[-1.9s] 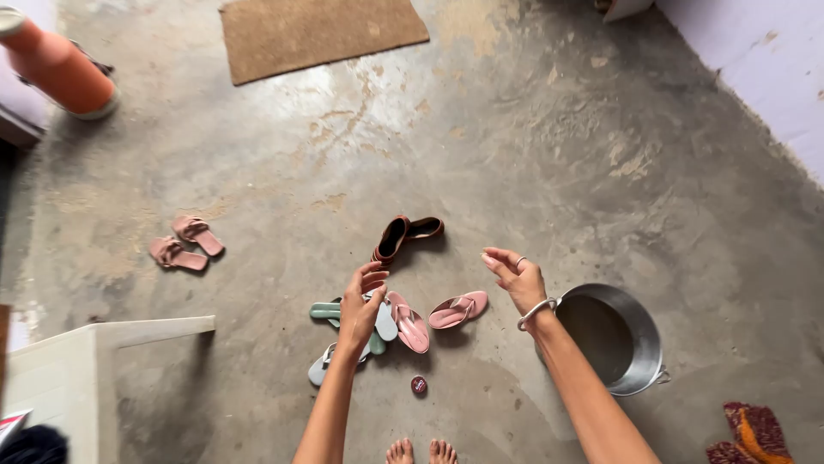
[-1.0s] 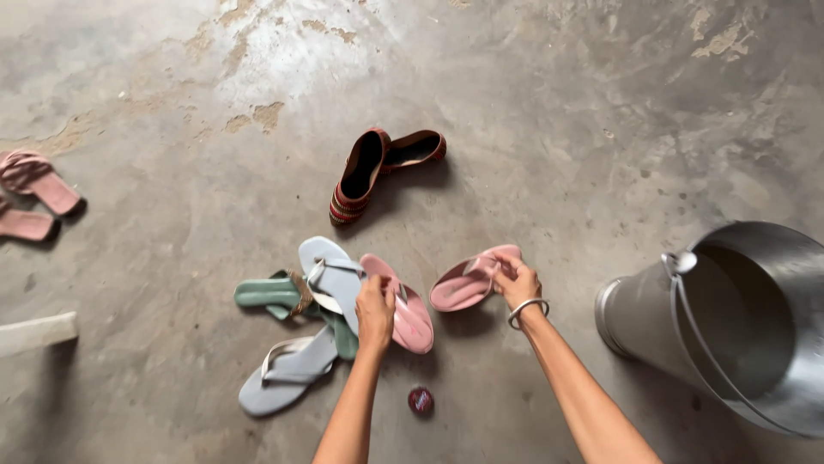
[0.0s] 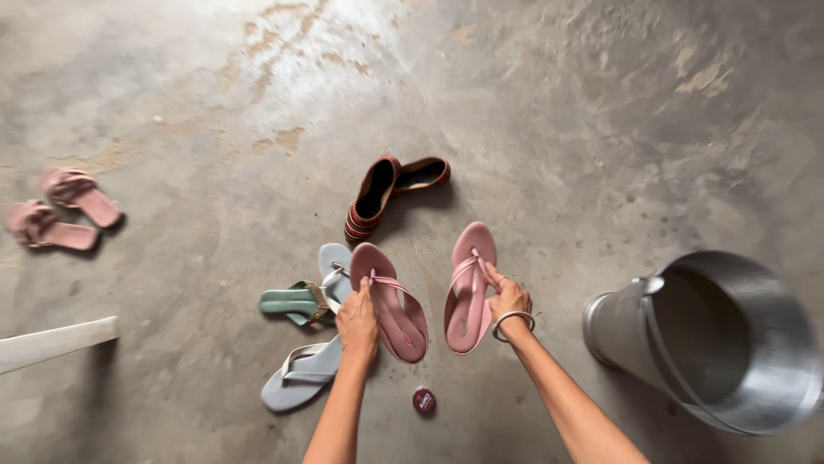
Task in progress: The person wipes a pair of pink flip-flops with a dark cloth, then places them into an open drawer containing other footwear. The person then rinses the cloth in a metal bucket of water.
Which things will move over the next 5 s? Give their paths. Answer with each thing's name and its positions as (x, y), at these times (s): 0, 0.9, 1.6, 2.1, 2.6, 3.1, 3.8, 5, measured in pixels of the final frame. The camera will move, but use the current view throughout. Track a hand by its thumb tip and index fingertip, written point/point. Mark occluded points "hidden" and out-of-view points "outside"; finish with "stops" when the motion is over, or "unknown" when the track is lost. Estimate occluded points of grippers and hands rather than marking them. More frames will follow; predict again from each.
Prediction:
pink flip-flop: (391, 305) hidden hidden hidden hidden outside outside outside
pink flip-flop: (470, 289) outside hidden hidden outside outside outside outside
right hand: (499, 298)/(491, 262) outside/(309, 234) unknown

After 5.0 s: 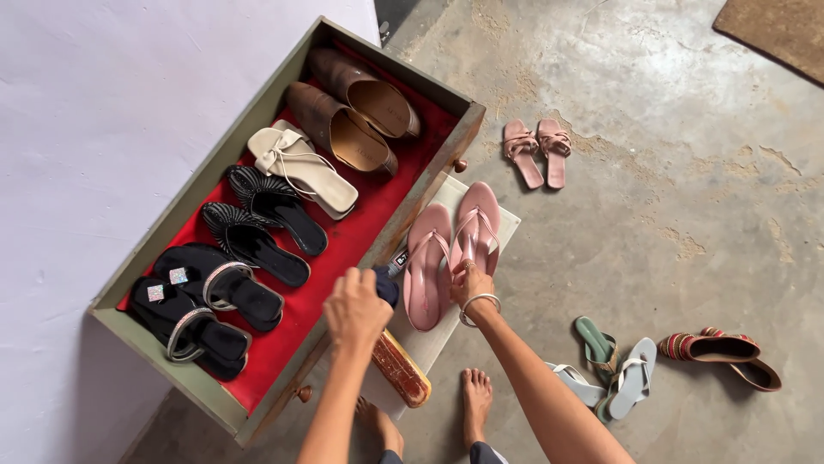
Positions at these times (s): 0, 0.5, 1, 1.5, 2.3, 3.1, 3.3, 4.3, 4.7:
pink flip-flop: (475, 240) (472, 216) (459, 244) (467, 242) (440, 297) (439, 340) (492, 360) (614, 373) (568, 347)
dark cloth: (384, 287) (480, 255) (476, 272) (487, 275) (534, 371) outside outside outside outside
left hand: (370, 295)/(367, 283) (472, 285)/(460, 255) (454, 284)/(435, 276) (460, 259)/(449, 267) (411, 302)/(458, 270) (374, 407)/(395, 293) (435, 406)/(499, 331) (596, 384)/(688, 349) (576, 380)/(674, 369)
right hand: (455, 289)/(456, 275) (479, 256)/(479, 245) (466, 273)/(486, 261) (478, 283)/(498, 264) (499, 387)/(545, 300) outside outside outside outside

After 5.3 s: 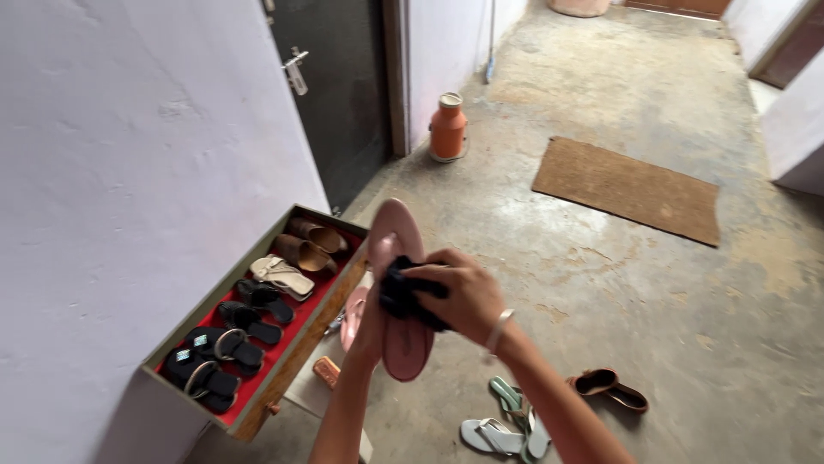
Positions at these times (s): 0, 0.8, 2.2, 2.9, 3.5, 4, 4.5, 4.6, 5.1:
pink flip-flop: (400, 290) (417, 305) (414, 296) (420, 301) stops
dark cloth: (407, 291) (445, 254) (465, 273) (463, 255) (473, 268) stops
left hand: (391, 289)/(412, 279) (404, 285)/(416, 269) (403, 282)/(420, 258) (403, 291)/(411, 270) (402, 281)/(424, 263) (407, 282)/(422, 266) (403, 282)/(413, 266) (401, 281)/(410, 264) (407, 276)/(423, 263)
right hand: (420, 294)/(407, 274) (443, 260)/(426, 245) (442, 230)/(457, 253) (463, 226)/(469, 218) (456, 235)/(469, 242) stops

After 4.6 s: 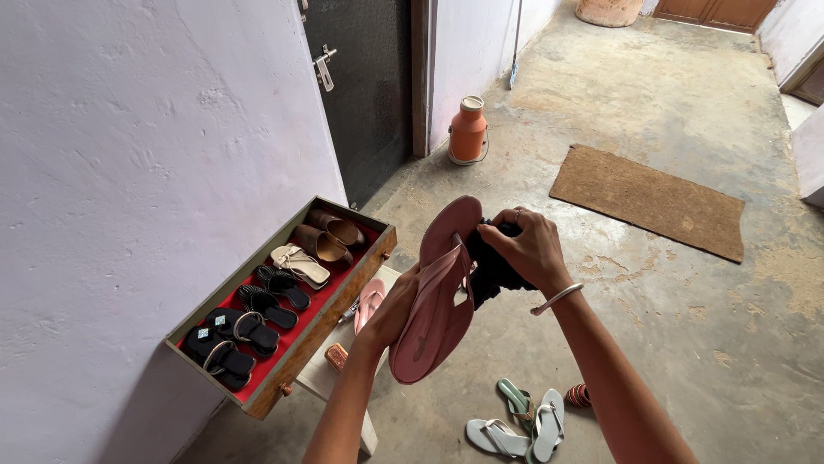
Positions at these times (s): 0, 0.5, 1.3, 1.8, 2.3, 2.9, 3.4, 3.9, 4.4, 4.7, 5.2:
pink flip-flop: (436, 291) (438, 291) (448, 302) (462, 261) (427, 248) (410, 258) (409, 254) (361, 266) (357, 269) (362, 271) (346, 252)
dark cloth: (493, 264) (495, 264) (491, 247) (524, 243) (421, 266) (417, 268) (414, 253) (366, 275) (365, 276) (374, 269) (364, 249)
left hand: (418, 274)/(427, 258) (425, 269)/(440, 257) (440, 275)/(463, 266) (434, 233)/(466, 231) (409, 246)/(429, 225) (398, 255)/(411, 230) (389, 249)/(413, 243) (344, 270)/(356, 242) (342, 272)/(355, 248) (347, 272)/(353, 249) (335, 264)/(357, 244)
right hand: (481, 230)/(491, 230) (477, 230)/(492, 236) (494, 228)/(498, 214) (534, 218)/(539, 207) (416, 275)/(421, 255) (424, 273)/(413, 248) (417, 253)/(416, 236) (366, 279)/(352, 259) (370, 279)/(362, 262) (374, 281)/(367, 261) (372, 265)/(355, 242)

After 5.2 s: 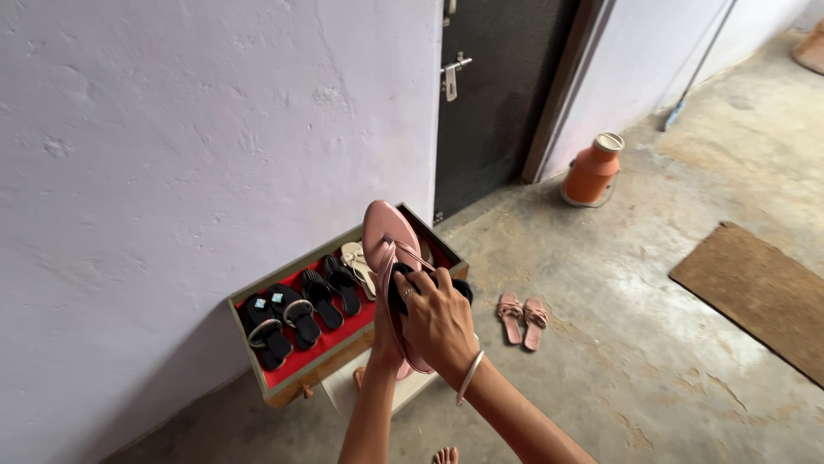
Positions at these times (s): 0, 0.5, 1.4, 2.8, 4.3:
pink flip-flop: (393, 276) (398, 265) (428, 275) (412, 253) (418, 245)
dark cloth: (406, 286) (412, 268) (453, 265) (412, 240) (428, 254)
left hand: (378, 285)/(407, 271) (376, 268)/(406, 253) (409, 282)/(415, 263) (397, 249)/(402, 235) (406, 245)/(424, 248)
right hand: (407, 305)/(399, 275) (411, 274)/(403, 255) (462, 267)/(451, 262) (423, 238)/(418, 235) (429, 267)/(420, 244)

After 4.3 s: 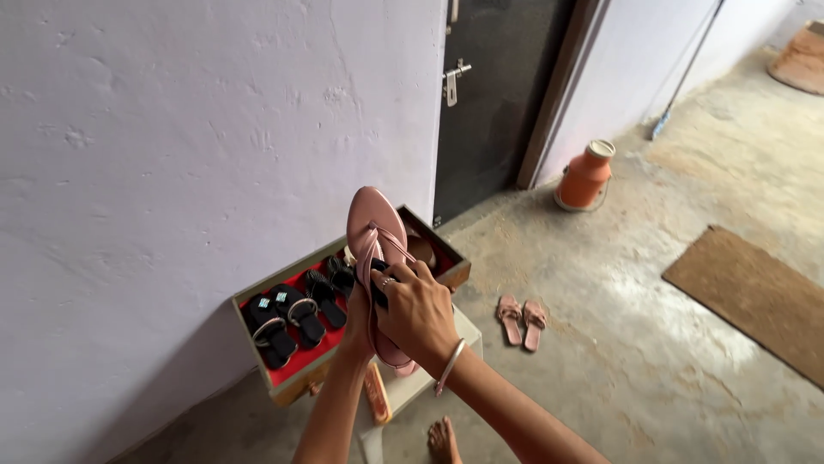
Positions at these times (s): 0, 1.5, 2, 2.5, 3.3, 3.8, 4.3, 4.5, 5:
pink flip-flop: (377, 268) (366, 270) (389, 288) (384, 276) (346, 230) (342, 213) (343, 221) (339, 234) (340, 241)
dark cloth: (382, 284) (343, 299) (391, 273) (376, 290) (350, 240) (355, 255) (385, 253) (403, 253) (384, 251)
left hand: (362, 268)/(384, 271) (351, 275)/(378, 278) (366, 280)/(401, 264) (364, 271)/(393, 256) (353, 223)/(324, 214) (344, 204)/(318, 191) (358, 221)/(359, 224) (340, 233)/(352, 239) (335, 243)/(355, 240)
right hand: (384, 300)/(373, 272) (347, 306)/(344, 286) (388, 288)/(388, 277) (383, 301)/(378, 285) (350, 249)/(344, 231) (360, 275)/(351, 251) (384, 235)/(396, 220) (419, 230)/(432, 218) (401, 216)/(412, 201)

